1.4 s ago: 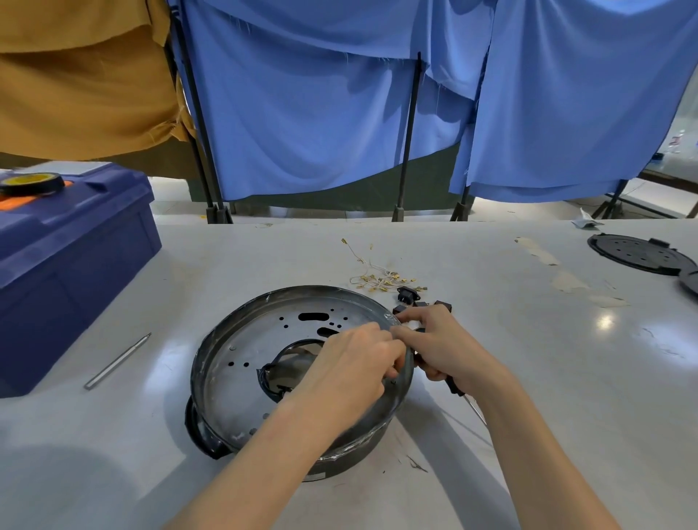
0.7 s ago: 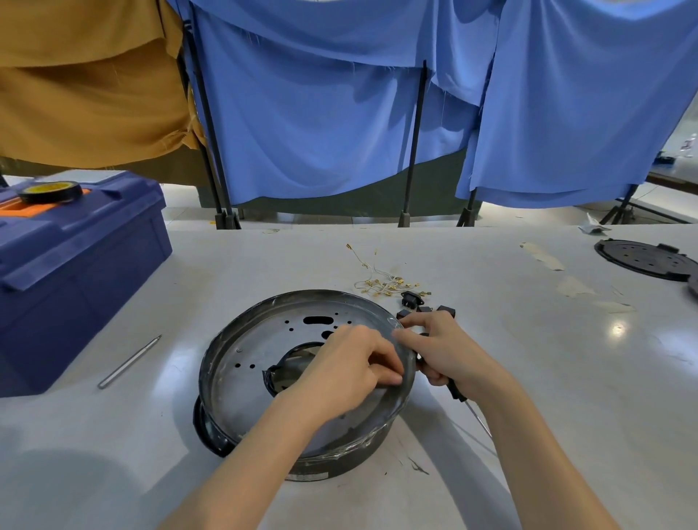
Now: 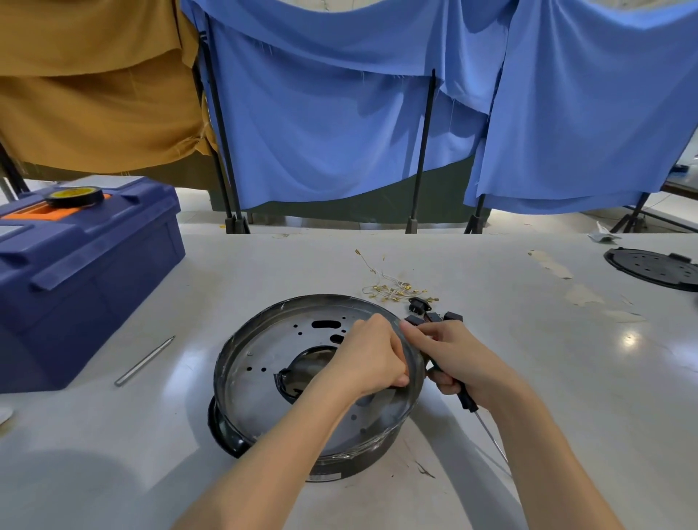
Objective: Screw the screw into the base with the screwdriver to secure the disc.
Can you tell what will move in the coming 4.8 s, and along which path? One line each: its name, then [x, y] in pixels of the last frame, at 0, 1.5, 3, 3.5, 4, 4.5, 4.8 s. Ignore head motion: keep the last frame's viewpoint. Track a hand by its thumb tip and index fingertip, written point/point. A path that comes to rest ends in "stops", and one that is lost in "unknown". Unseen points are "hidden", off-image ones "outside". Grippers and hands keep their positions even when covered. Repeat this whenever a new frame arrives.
round black base with perforated metal disc: [318, 384] [301, 356] [300, 347] [300, 347] [308, 343] [310, 331] [312, 325]
screwdriver with teal and black handle: [469, 402] [457, 420] [417, 419] [413, 423] [411, 417] [410, 407] [410, 401]
left hand: [398, 379]/[402, 377] [390, 364]/[365, 366] [372, 323]/[377, 324] [363, 322]/[363, 333] [435, 346]/[412, 337] [387, 342]/[381, 299] [381, 328]/[379, 303]
right hand: [399, 321]/[396, 345] [402, 334]/[396, 321] [391, 356]/[383, 320] [390, 358]/[384, 323] [397, 355]/[389, 319] [399, 336]/[390, 304] [392, 334]/[388, 293]

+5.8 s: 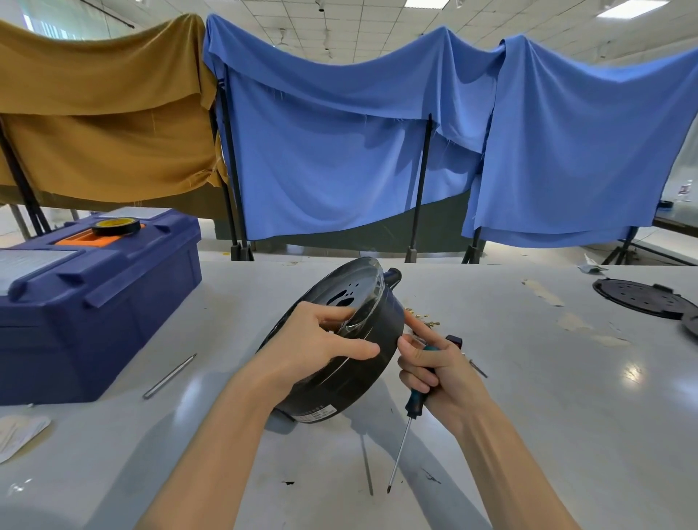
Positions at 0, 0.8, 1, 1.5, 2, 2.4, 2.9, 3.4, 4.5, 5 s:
round black base with perforated metal disc: [330, 341] [339, 339] [337, 336] [339, 338] [336, 336] [336, 335] [341, 332] [339, 330] stops
screwdriver with teal and black handle: [413, 411] [420, 407] [412, 404] [403, 396] [400, 378] [412, 377] [421, 378] [514, 397] [446, 370] [405, 357]
left hand: [380, 343]/[377, 315] [377, 330]/[379, 311] [379, 325]/[377, 308] [387, 325]/[381, 301] [385, 329]/[376, 289] [386, 326]/[372, 288] [393, 322]/[380, 285] [385, 317]/[369, 282] [378, 318]/[367, 280] [382, 317]/[370, 276]
right hand: [396, 351]/[395, 315] [396, 345]/[397, 307] [390, 343]/[391, 303] [387, 334]/[396, 297] [384, 302]/[404, 274] [386, 297]/[401, 279] [391, 295]/[407, 280] [479, 345]/[477, 342] [409, 304]/[411, 307] [391, 280]/[392, 290]

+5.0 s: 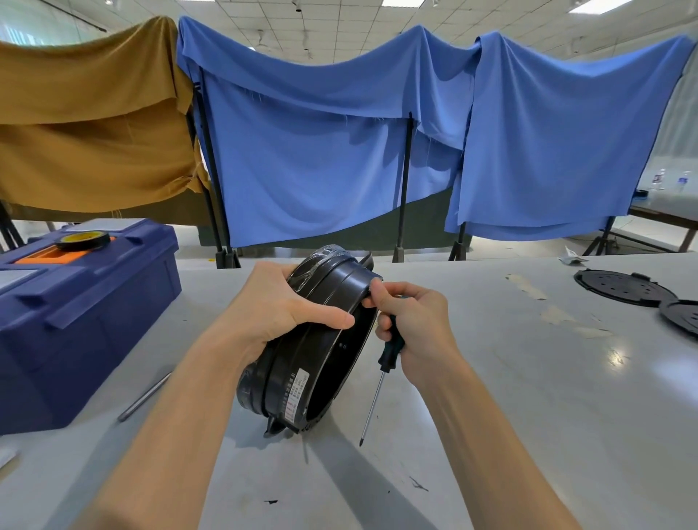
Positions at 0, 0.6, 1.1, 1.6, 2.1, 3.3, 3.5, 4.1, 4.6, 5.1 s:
round black base with perforated metal disc: [312, 340] [311, 340] [309, 339] [314, 342] [291, 351] [308, 387] [309, 387] [305, 398] [306, 425] [305, 425]
screwdriver with teal and black handle: [386, 364] [376, 359] [367, 362] [374, 374] [383, 422] [428, 419] [445, 409] [439, 411] [453, 421] [446, 429]
left hand: [358, 325]/[345, 284] [357, 323]/[343, 285] [354, 320]/[340, 285] [364, 332]/[345, 291] [361, 371]/[340, 320] [367, 422]/[386, 364] [397, 447]/[385, 366] [369, 424]/[388, 383] [398, 399]/[393, 401] [377, 381]/[384, 381]
right hand: [368, 285]/[370, 295] [367, 287]/[366, 295] [365, 292]/[363, 288] [374, 301]/[374, 300] [375, 348]/[369, 346] [406, 376]/[409, 374] [424, 363]/[423, 364] [394, 361]/[365, 346] [395, 366]/[368, 350] [394, 365]/[366, 361]

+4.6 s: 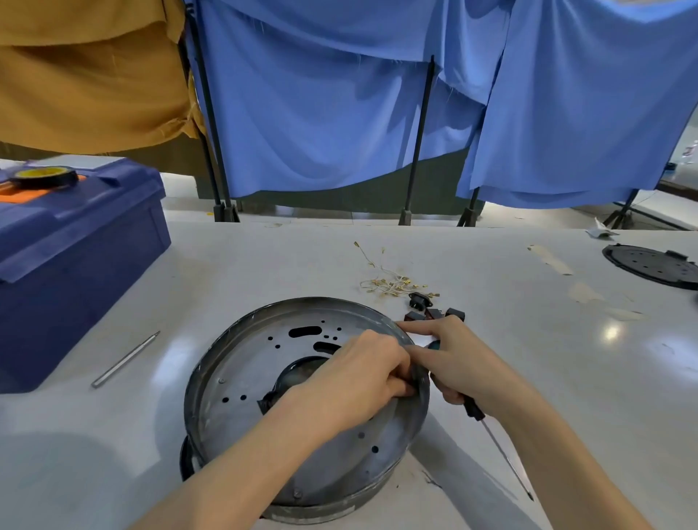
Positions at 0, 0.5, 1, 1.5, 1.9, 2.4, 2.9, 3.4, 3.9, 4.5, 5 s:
screwdriver with teal and black handle: [476, 412] [469, 421] [470, 421] [469, 422] [469, 421] [470, 423] [505, 355] [455, 329] [442, 334] [423, 318] [419, 328]
small silver screw: hidden [398, 371] [404, 383] [400, 388] hidden hidden hidden [405, 384] [406, 383] [408, 391] [408, 391]
left hand: [412, 383]/[406, 384] [389, 361]/[399, 363] [384, 382]/[395, 384] [382, 387]/[386, 390] [398, 384]/[403, 382] [398, 388]/[403, 380] [403, 411]/[416, 365] [406, 413]/[405, 372] [403, 414]/[410, 369] [427, 341]/[426, 359] [417, 354]/[422, 369]
right hand: [410, 344]/[380, 325] [410, 344]/[378, 338] [412, 345]/[381, 339] [416, 347]/[385, 344] [411, 345]/[382, 341] [411, 346]/[385, 345] [489, 239]/[479, 288] [503, 228]/[479, 281] [476, 222]/[447, 285] [446, 211]/[405, 275] [389, 283]/[424, 274]

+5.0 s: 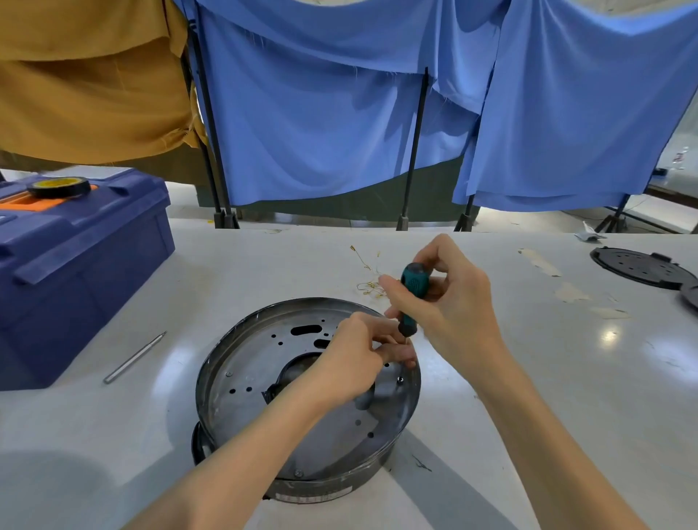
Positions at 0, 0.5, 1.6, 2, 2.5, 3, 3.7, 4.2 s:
screwdriver with teal and black handle: [408, 321] [412, 313] [417, 320] [417, 314] [415, 311] [402, 316] [421, 314] [418, 316]
left hand: [408, 347]/[412, 360] [424, 333]/[416, 317] [433, 332]/[432, 323] [428, 327]/[426, 314] [419, 319]/[426, 314] [394, 314]/[418, 316] [419, 323]/[429, 320] [419, 325]/[430, 325]
right hand: [380, 280]/[411, 271] [390, 276]/[409, 264] [388, 268]/[423, 286] [398, 260]/[406, 268] [396, 256]/[407, 261] [392, 273]/[387, 253] [401, 260]/[408, 268] [405, 268]/[418, 265]

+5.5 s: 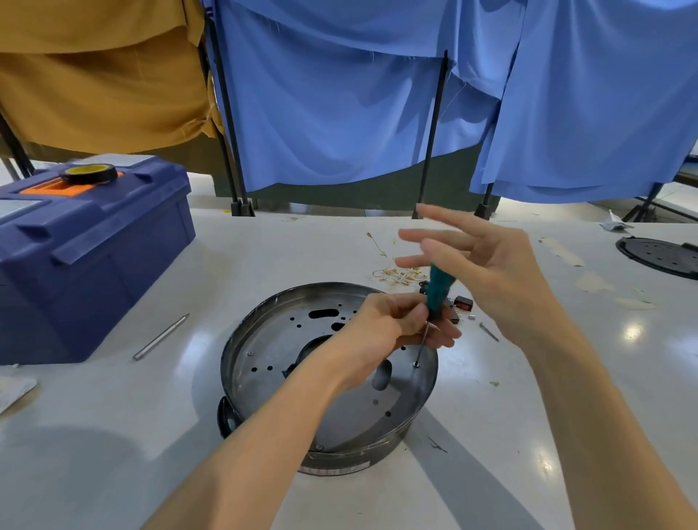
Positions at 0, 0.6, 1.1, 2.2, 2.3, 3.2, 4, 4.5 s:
left hand: [424, 306]/[450, 314] [431, 304]/[442, 305] [426, 304]/[440, 298] [413, 293]/[438, 311] [417, 293]/[439, 307] [424, 311]/[444, 314] [433, 309]/[439, 306] [432, 302]/[440, 296]
right hand: [421, 246]/[411, 228] [421, 247]/[423, 249] [425, 242]/[424, 243] [417, 253]/[407, 229] [416, 258]/[413, 237] [413, 249]/[398, 239] [404, 247]/[418, 255] [419, 243]/[441, 251]

